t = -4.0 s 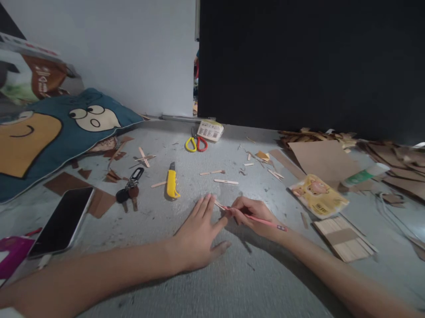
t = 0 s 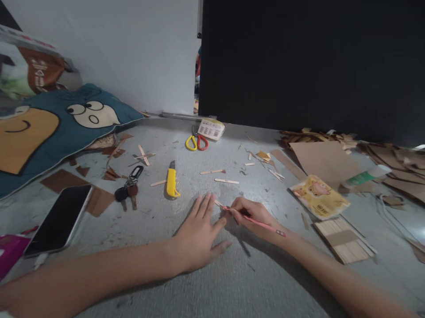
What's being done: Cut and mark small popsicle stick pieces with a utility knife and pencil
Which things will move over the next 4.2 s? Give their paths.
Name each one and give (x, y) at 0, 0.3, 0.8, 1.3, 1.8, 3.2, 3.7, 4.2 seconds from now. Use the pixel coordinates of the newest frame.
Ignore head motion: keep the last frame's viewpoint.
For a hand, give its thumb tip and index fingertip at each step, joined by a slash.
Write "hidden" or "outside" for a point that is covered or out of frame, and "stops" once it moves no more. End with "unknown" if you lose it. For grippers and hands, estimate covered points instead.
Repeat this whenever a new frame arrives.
pink pencil: (254, 222) (254, 222) (253, 222) (253, 222) (260, 212) (238, 205) stops
short popsicle stick piece with pencil marks: (220, 205) (220, 205) (220, 205) (220, 205) (221, 205) (207, 171) (205, 173) (207, 176)
narrow popsicle stick strip: (227, 181) (227, 181) (227, 181) (227, 181) (227, 181) (226, 179) (217, 184) (214, 185)
left hand: (231, 243)/(228, 215) (230, 243)/(228, 215) (230, 243)/(229, 214) (228, 242)/(229, 214) (224, 237)/(229, 212) (208, 181)/(205, 185) (205, 187)/(205, 180) (206, 190)/(207, 183)
right hand: (230, 210)/(236, 219) (230, 211)/(236, 219) (230, 211)/(235, 219) (229, 213)/(236, 220) (240, 197)/(244, 204) (220, 177)/(225, 180) (212, 184)/(214, 185) (212, 186)/(216, 190)

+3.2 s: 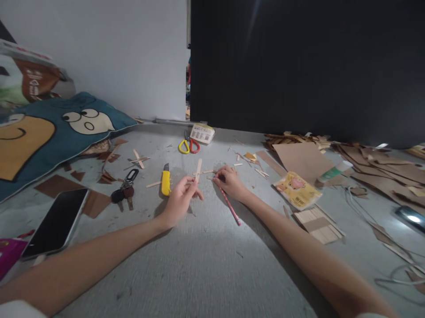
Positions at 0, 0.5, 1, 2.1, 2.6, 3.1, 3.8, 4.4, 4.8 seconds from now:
short popsicle stick piece with pencil marks: (198, 171) (197, 173) (199, 176) (196, 174) (198, 174) (200, 177) (210, 182) (205, 188) (204, 189)
narrow popsicle stick strip: (216, 179) (206, 181) (203, 182) (199, 180) hidden hidden (251, 176) stops
left hand: (199, 181)/(197, 185) (197, 186)/(197, 180) (198, 189)/(199, 183) (199, 189)/(198, 183) (198, 186)/(196, 181) (200, 188)/(198, 181) (206, 194)/(207, 193) (199, 188)/(199, 190) (194, 194)/(201, 189)
right hand: (211, 178)/(216, 180) (202, 181)/(205, 184) (202, 184)/(207, 188) (203, 182)/(195, 186) unknown

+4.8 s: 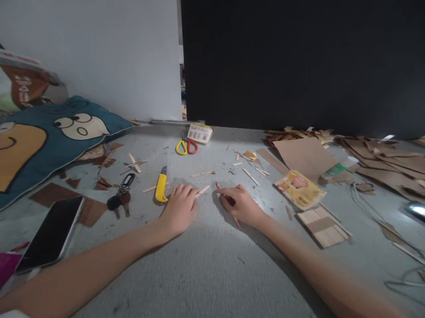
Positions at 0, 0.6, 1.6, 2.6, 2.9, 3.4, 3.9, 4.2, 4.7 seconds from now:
pink pencil: (227, 204) (222, 192) (236, 207) stops
short popsicle stick piece with pencil marks: (203, 192) (205, 198) (207, 201) stops
left hand: (193, 197)/(200, 192) (208, 206)/(209, 195) (211, 214)/(213, 195) stops
right hand: (223, 197)/(215, 195) (226, 194)/(220, 192) (222, 201)/(210, 202) (221, 202)/(223, 210) stops

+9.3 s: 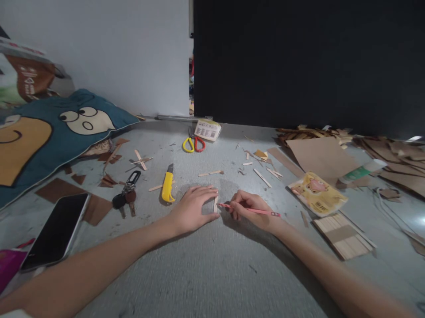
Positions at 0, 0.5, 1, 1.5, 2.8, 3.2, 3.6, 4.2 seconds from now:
pink pencil: (249, 209) (248, 210) (248, 210) (250, 208) (250, 208) (250, 208) (252, 207) (249, 191)
right hand: (230, 203)/(234, 210) (230, 203)/(235, 210) (230, 203)/(235, 210) (231, 201)/(237, 208) (232, 198)/(236, 206) (232, 199)/(232, 203) (234, 198)/(230, 205) (238, 196)/(236, 182)

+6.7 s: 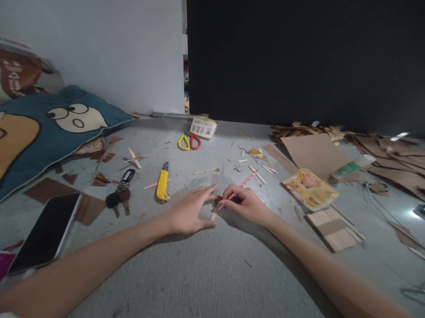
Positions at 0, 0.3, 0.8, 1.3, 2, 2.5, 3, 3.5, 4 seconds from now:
short popsicle stick piece with pencil marks: (215, 213) (215, 217) (215, 218) (215, 218) (215, 218) (215, 218) (216, 215) (211, 199) (210, 198)
left hand: (216, 226)/(219, 187) (214, 234)/(221, 192) (214, 233)/(222, 197) (213, 232)/(221, 195) (214, 232)/(221, 193) (214, 232)/(223, 198) (216, 232)/(222, 193) (212, 213)/(220, 183) (212, 209)/(218, 184)
right hand: (219, 202)/(224, 204) (218, 206)/(228, 208) (217, 208)/(227, 210) (218, 208)/(227, 211) (217, 209)/(228, 211) (218, 209)/(229, 211) (221, 201)/(230, 204) (235, 184)/(232, 193) (231, 190)/(241, 196)

